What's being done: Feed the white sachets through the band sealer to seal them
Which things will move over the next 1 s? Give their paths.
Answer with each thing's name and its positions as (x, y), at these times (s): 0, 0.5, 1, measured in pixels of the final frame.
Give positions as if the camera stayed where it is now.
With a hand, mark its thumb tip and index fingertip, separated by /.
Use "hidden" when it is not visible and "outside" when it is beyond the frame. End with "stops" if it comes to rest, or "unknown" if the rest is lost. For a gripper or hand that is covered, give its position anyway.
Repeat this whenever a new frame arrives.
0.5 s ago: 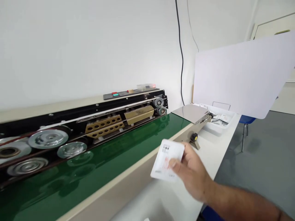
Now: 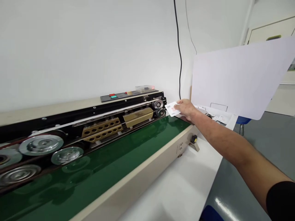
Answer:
white sachet with red print: (173, 109) (162, 111) (147, 129)
right hand: (173, 105)/(174, 103) (162, 106)/(165, 107) outside

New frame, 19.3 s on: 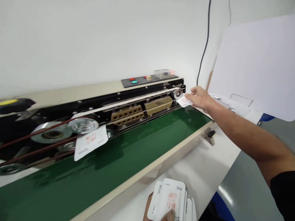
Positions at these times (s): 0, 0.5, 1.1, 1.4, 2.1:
stack of white sachets: hidden (176, 214) (176, 201) (172, 199) (177, 204)
white sachet with red print: (184, 101) (168, 109) stops
right hand: (186, 96)/(190, 91) (172, 213)/(168, 180) (171, 186)/(173, 180) (172, 192)/(170, 182) (177, 178)/(184, 182)

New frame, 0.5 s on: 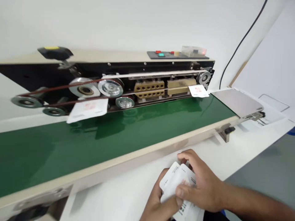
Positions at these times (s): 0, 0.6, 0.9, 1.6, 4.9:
stack of white sachets: (181, 192) (182, 180) (179, 178) (181, 184) hidden
left hand: (183, 192)/(179, 170) (191, 201)/(182, 165) (180, 190)/(178, 164) (191, 204)/(173, 163) unknown
right hand: (178, 189)/(177, 160) (180, 167)/(180, 162) (180, 172)/(178, 163) (186, 162)/(191, 167) (212, 85)/(218, 79)

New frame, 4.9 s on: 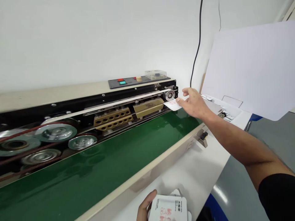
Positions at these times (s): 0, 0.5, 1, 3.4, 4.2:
stack of white sachets: hidden (163, 207) outside (166, 216) (168, 218)
white sachet with red print: (173, 105) (161, 110) (161, 110) hidden hidden
white sachet with red print: hidden hidden (165, 198) (172, 115) (172, 115)
right hand: (177, 100)/(181, 94) outside/(159, 192) (166, 211)/(164, 195) outside/(163, 183) (172, 196)/(170, 176)

